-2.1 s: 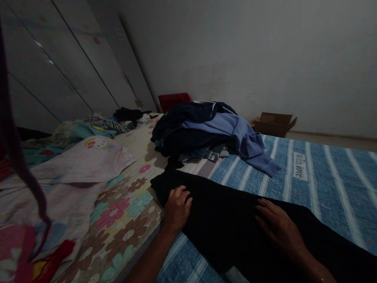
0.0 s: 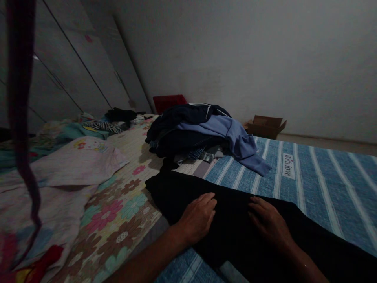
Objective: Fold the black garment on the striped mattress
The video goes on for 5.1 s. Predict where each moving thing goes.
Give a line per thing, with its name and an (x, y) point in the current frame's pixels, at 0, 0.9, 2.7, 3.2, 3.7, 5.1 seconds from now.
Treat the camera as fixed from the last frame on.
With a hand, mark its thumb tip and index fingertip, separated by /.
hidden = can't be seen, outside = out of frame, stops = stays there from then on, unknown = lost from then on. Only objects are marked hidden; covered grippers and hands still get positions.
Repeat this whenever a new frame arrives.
black trousers: (239, 226) (239, 226) hidden hidden (265, 237) (336, 282)
left hand: (212, 213)/(217, 206) (223, 211)/(212, 190) unknown
right hand: (251, 213)/(247, 207) (250, 215)/(247, 208) (206, 253)/(210, 219) (202, 250)/(208, 215) (200, 219)/(211, 194) (287, 227)/(278, 218)

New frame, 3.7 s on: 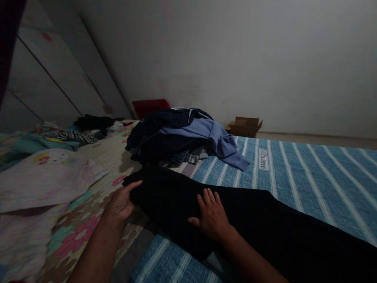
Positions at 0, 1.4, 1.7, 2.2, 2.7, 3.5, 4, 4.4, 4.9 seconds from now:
black trousers: (244, 226) (300, 252) (298, 250) (295, 249) (292, 246) (299, 252) (304, 254) stops
left hand: (144, 185)/(144, 180) (246, 261)/(259, 242) (248, 271)/(259, 251) (224, 204)/(229, 202) (234, 226)/(231, 207) (224, 200)/(229, 196) (225, 200)/(221, 194) (225, 196)/(217, 188) (231, 194)/(220, 188)
right hand: (187, 222)/(197, 196) (260, 213)/(255, 207) (250, 222)/(259, 207) (252, 227)/(256, 209) (252, 226)/(256, 209) (254, 230)/(258, 209) (256, 229)/(258, 205) (260, 230)/(261, 207) (268, 232)/(270, 212)

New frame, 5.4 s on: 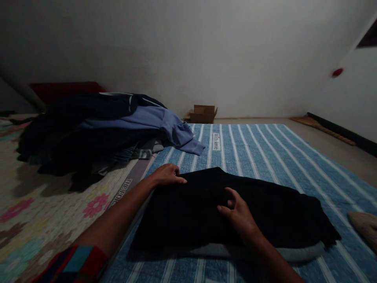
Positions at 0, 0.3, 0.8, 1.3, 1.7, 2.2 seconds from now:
left hand: (186, 181)/(178, 178) (188, 194)/(189, 184) (194, 218)/(192, 198) (196, 217)/(192, 196) (195, 215)/(192, 195) (211, 217)/(214, 200)
right hand: (218, 205)/(224, 189) (232, 201)/(229, 189) (199, 236)/(198, 207) (197, 235)/(198, 205) (196, 235)/(198, 204) (264, 200)/(266, 187)

